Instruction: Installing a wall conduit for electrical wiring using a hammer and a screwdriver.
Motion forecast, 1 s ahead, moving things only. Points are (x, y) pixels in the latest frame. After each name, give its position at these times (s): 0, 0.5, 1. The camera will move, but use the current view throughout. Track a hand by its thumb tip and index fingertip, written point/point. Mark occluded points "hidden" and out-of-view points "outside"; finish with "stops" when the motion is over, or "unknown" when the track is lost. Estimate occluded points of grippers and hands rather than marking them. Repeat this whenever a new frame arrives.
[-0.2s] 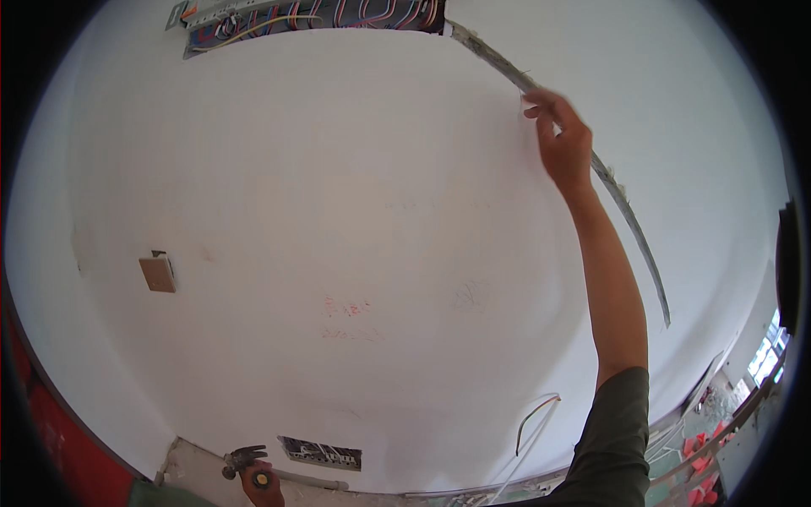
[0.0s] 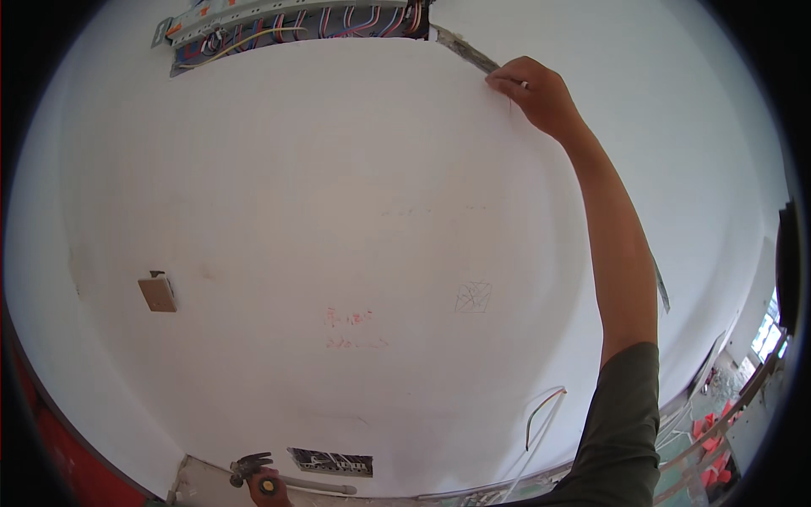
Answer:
claw hammer and screwdriver bunch: (256, 474) (258, 478) (378, 462)
left hand: (277, 481)/(271, 476) (280, 484)/(276, 481) (391, 477)/(391, 473)
right hand: (504, 77)/(502, 67) (532, 51)/(536, 54) outside/(422, 476)

